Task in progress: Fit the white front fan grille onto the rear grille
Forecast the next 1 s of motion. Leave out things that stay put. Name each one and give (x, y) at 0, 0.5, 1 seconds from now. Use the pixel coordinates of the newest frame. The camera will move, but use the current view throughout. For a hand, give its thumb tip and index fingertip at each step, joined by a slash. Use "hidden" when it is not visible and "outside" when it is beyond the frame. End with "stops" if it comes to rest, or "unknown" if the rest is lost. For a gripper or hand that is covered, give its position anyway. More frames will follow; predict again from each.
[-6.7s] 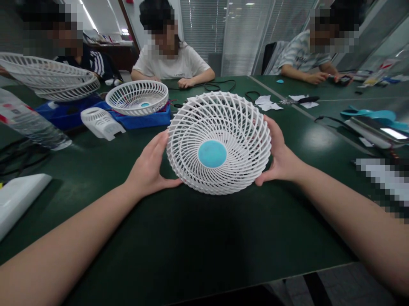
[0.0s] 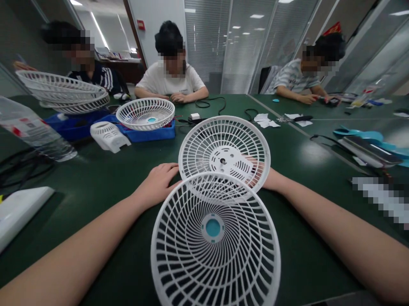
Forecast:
white front fan grille with blue center cap: (213, 231) (214, 240) (214, 235)
left hand: (183, 181)/(184, 170) (181, 177)/(177, 168) (184, 192)/(188, 182)
right hand: (241, 187)/(233, 163) (234, 187)/(224, 169) (236, 184)/(225, 165)

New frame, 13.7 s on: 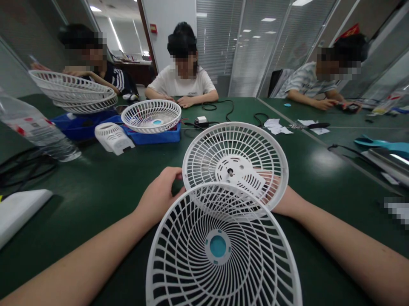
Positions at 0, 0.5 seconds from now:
white front fan grille with blue center cap: (219, 247) (225, 256)
left hand: (186, 187)/(186, 177) (188, 206)/(202, 196)

